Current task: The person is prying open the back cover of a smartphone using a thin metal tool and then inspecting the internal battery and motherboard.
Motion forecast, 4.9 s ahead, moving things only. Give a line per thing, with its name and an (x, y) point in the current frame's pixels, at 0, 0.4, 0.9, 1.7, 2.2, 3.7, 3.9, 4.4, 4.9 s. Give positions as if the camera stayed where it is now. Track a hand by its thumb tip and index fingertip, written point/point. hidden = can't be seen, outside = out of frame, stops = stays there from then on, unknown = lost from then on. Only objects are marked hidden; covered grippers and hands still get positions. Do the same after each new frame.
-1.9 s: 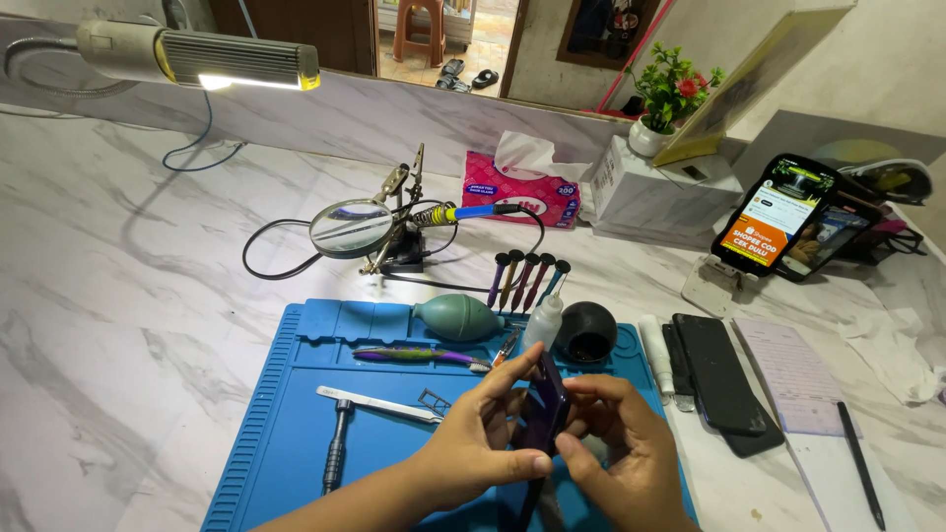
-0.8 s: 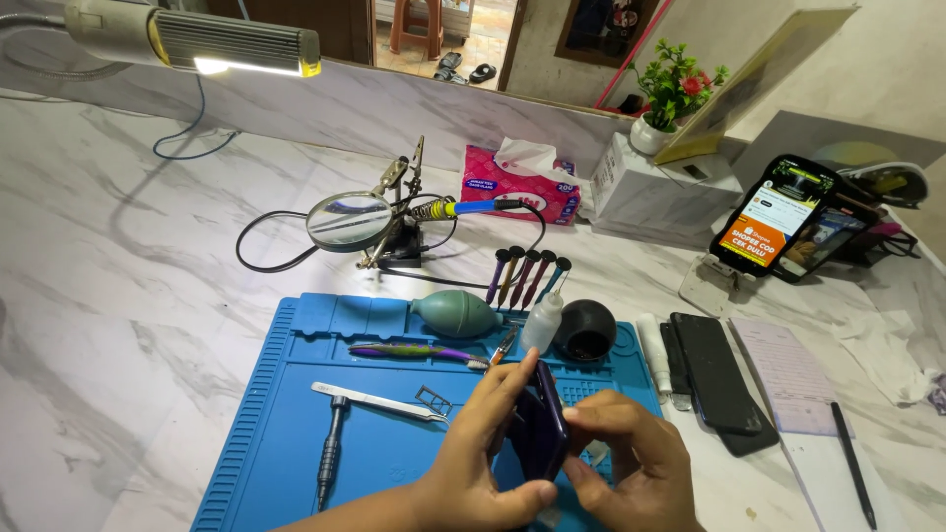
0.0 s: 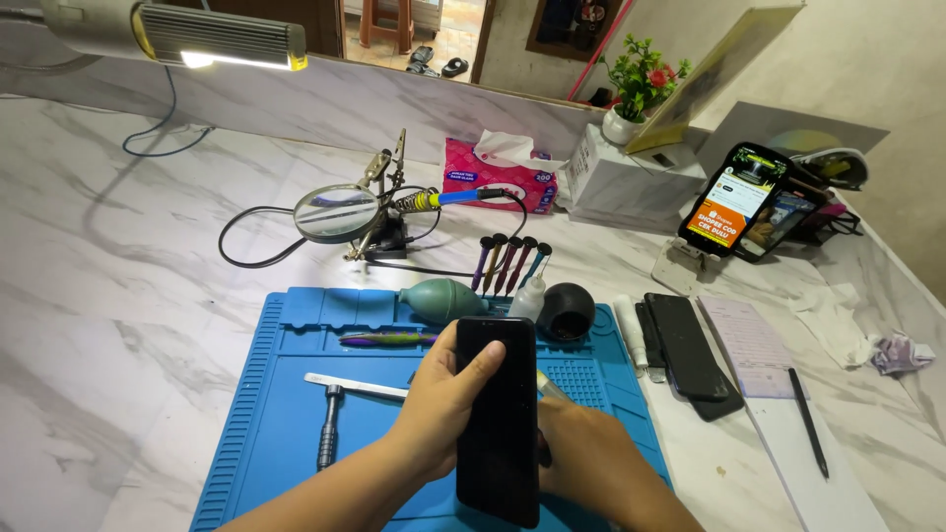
black smartphone: (497, 421) (497, 429) (518, 443) (515, 440) (515, 440) (502, 422) (499, 419) (496, 415) (505, 422)
flat metal opening tool with red label: hidden (586, 392) (640, 475) (637, 455) (640, 458) (636, 482) (631, 477) (625, 477) (619, 480)
left hand: (502, 346)/(501, 339) (520, 386)/(508, 350) (550, 421)/(535, 381) (545, 400)/(519, 360) (543, 399)/(515, 356) (525, 383)/(495, 356) (521, 380)/(485, 356) (523, 389)/(478, 366) (533, 407)/(486, 387)
right hand: (527, 466)/(538, 445) (573, 419)/(569, 410) (585, 432)/(599, 433) (575, 415)/(575, 417) (576, 419)/(578, 422) (559, 456)/(554, 446) (551, 443)/(547, 436) (545, 432)/(547, 432) (549, 431)/(553, 431)

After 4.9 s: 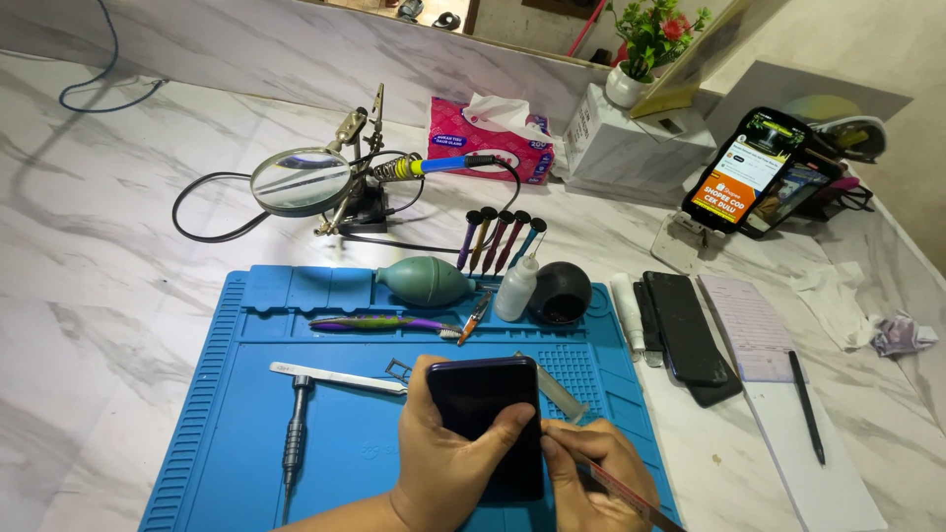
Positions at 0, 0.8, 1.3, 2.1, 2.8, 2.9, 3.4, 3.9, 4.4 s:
black smartphone: (492, 424) (511, 460) (512, 433) (510, 417) (494, 434) (498, 430) (499, 434) stops
flat metal opening tool with red label: (616, 488) (674, 496) (688, 433) (681, 402) (576, 398) (589, 380) (597, 346) (616, 411) (609, 366)
left hand: (524, 408)/(471, 384) (549, 450)/(495, 412) (551, 436)/(502, 393) (540, 436)/(488, 395) (523, 439)/(488, 396) (527, 442)/(491, 389) (529, 446)/(494, 388) (531, 460)/(493, 408) (532, 459)/(490, 405)
right hand: (540, 431)/(545, 430) (568, 419)/(576, 419) (583, 401)/(583, 398) (576, 389)/(568, 386) (523, 375)/(525, 365) (521, 365)/(520, 364) (521, 353)/(519, 359) (546, 389)/(534, 373) (542, 370)/(529, 371)

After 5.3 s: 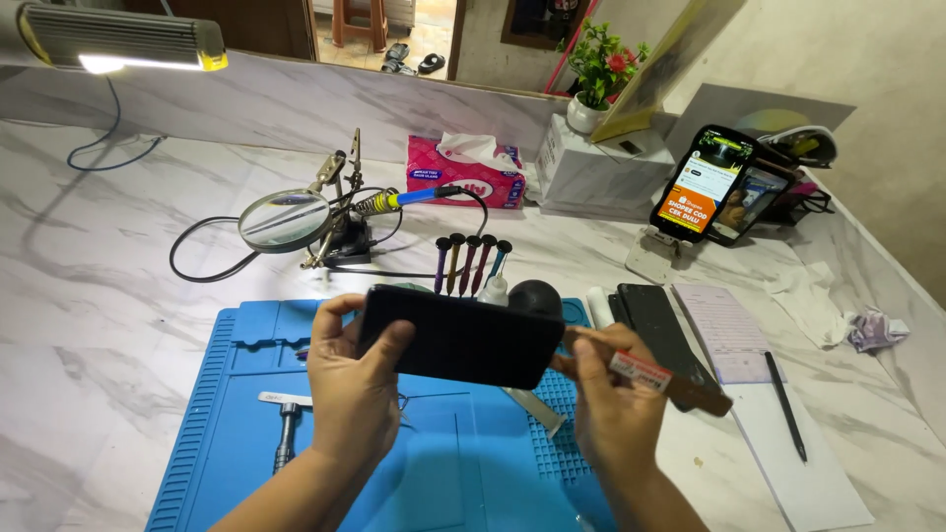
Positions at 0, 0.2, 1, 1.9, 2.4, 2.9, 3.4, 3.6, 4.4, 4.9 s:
black smartphone: (460, 338) (396, 344) (416, 378) (429, 389) (406, 366) (405, 373) (401, 370) (404, 385) (479, 413) (480, 422)
flat metal opening tool with red label: (650, 377) (590, 407) (622, 460) (629, 400) (629, 441) (598, 442) (590, 427) (559, 442) (637, 448) (601, 395)
left hand: (406, 325)/(364, 310) (435, 352)/(440, 331) (481, 396)/(466, 373) (492, 434)/(486, 406) (466, 409)/(447, 378) (477, 415)/(462, 384) (474, 407)/(453, 374) (478, 412)/(448, 366) (528, 452)/(516, 413) (448, 420)/(490, 400)
right hand: (580, 348)/(581, 346) (518, 383)/(510, 373) (554, 406)/(555, 396) (551, 383)/(540, 380) (534, 417)/(523, 423) (506, 424)/(502, 422) (501, 411)/(500, 409) (497, 406)/(497, 405) (542, 388)/(539, 384) (519, 377)/(520, 394)

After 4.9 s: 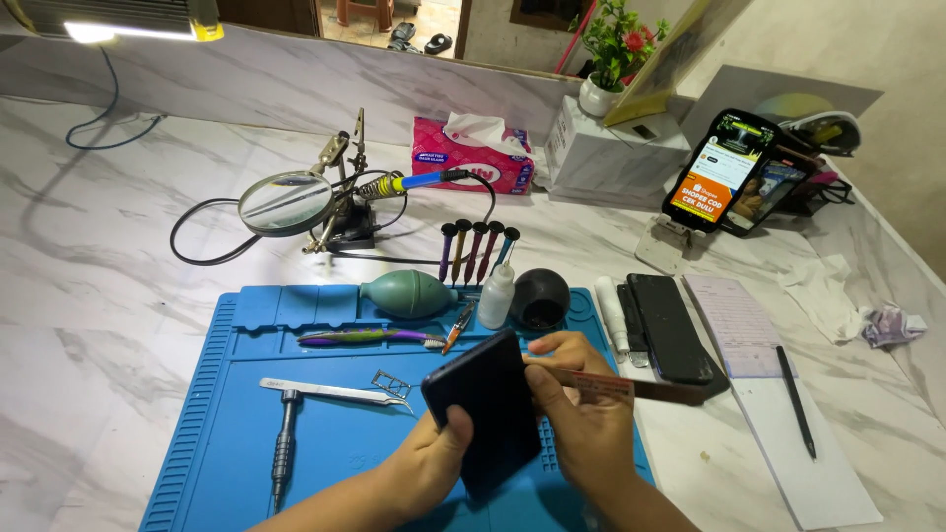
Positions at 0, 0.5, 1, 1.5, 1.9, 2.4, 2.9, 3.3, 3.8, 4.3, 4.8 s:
black smartphone: (489, 411) (475, 417) (506, 437) (506, 444) (502, 442) (511, 459) (522, 448) (516, 446) (519, 435) (449, 446) (424, 433)
flat metal opening tool with red label: (616, 387) (609, 372) (688, 425) (689, 422) (689, 429) (636, 442) (653, 429) (685, 460) (668, 447) (580, 339) (564, 352)
left hand: (457, 408)/(499, 388) (431, 391)/(520, 384) (458, 461)/(540, 442) (455, 456)/(544, 448) (449, 454)/(543, 442) (489, 475)/(513, 470) (474, 464)/(541, 457) (477, 461)/(538, 452) (509, 441)/(510, 473) (478, 373)/(492, 452) (472, 351)/(461, 461)
right hand: (532, 366)/(532, 384) (529, 383)/(535, 379) (583, 415)/(585, 414) (581, 415)/(581, 415) (574, 419)/(578, 415) (548, 442)/(546, 438) (586, 432)/(589, 437) (563, 451)/(569, 449) (550, 428)/(547, 426) (509, 362)/(503, 368) (499, 354)/(500, 371)

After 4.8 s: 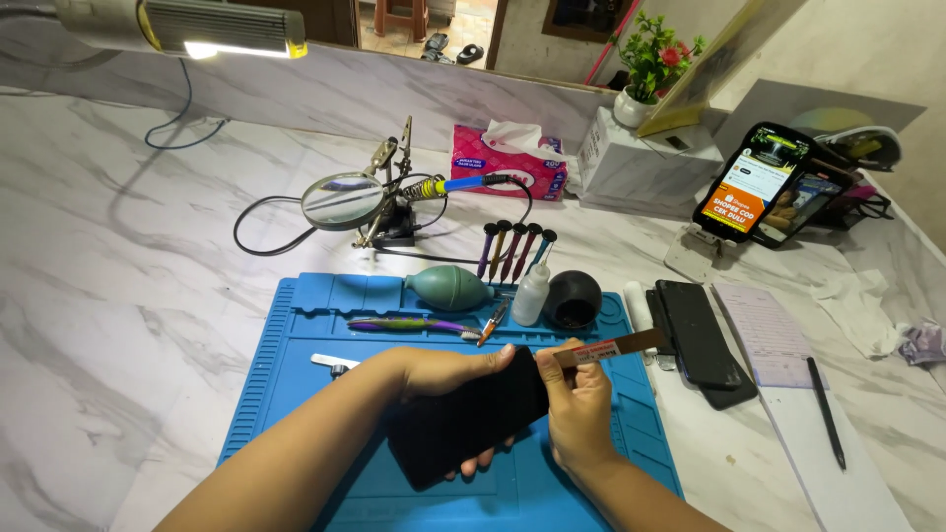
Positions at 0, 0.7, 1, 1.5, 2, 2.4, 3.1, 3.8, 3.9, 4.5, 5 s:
black smartphone: (470, 418) (471, 405) (476, 408) (473, 415) (478, 412) (509, 335) (487, 312) (471, 324) (469, 325) (480, 340) (478, 345)
flat metal opening tool with red label: (603, 350) (600, 329) (596, 330) (598, 325) (584, 350) (642, 319) (611, 373) (618, 381) (615, 380) (627, 397) (552, 437)
left hand: (516, 345)/(503, 447) (508, 332)/(502, 425) (513, 338)/(514, 426) (507, 344)/(510, 431) (510, 347)/(526, 414) (430, 261)/(501, 324) (486, 311)/(468, 287) (506, 326)/(460, 300) (506, 326)/(457, 298) (523, 354)/(466, 324) (530, 362)/(469, 328)
right hand: (540, 350)/(541, 366) (533, 333)/(532, 345) (533, 338)/(530, 345) (536, 344)/(535, 357) (544, 352)/(556, 353) (581, 331)/(590, 333) (544, 375)/(556, 373) (542, 368)/(538, 360) (539, 367)/(539, 358) (547, 360)/(549, 358) (545, 387)/(539, 395)

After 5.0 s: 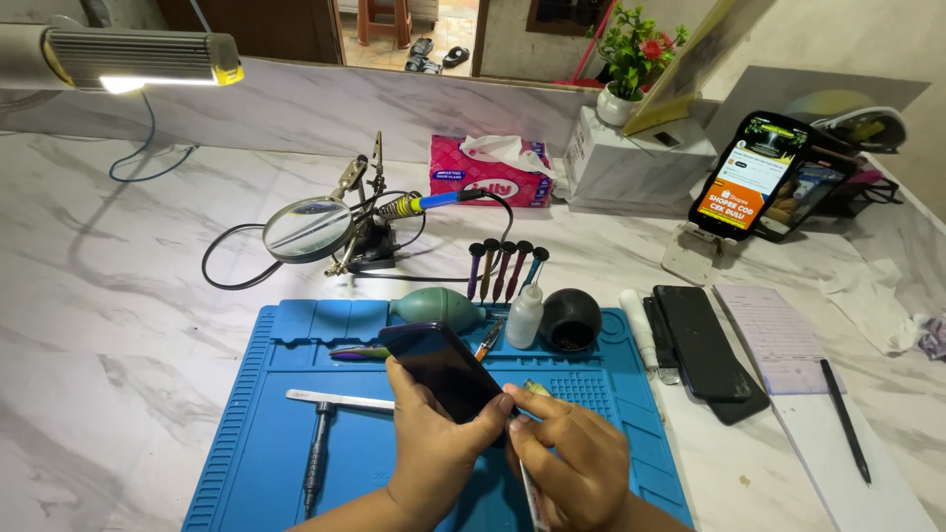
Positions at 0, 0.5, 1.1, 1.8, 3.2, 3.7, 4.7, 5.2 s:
black smartphone: (449, 378) (455, 383) (485, 408) (488, 411) (409, 356) (380, 330) (423, 359) (445, 380)
phone back cover: hidden hidden hidden (528, 404) (532, 377) (489, 461) (497, 469) (511, 473)
flat metal opening tool with red label: (528, 488) (593, 407) (621, 426) (620, 404) (614, 327) (529, 382) (586, 392) (586, 392)
left hand: (506, 395)/(441, 359) (498, 389)/(442, 360) (530, 434)/(479, 381) (531, 439)/(479, 372) (395, 329)/(450, 290) (345, 303)/(394, 258) (398, 323)/(465, 294) (390, 311)/(496, 318)
right hand: (518, 430)/(513, 438) (513, 405)/(522, 408) (533, 404)/(540, 406) (539, 380)/(542, 386) (557, 354)/(559, 337) (503, 422)/(516, 433) (550, 513)/(544, 523) outside

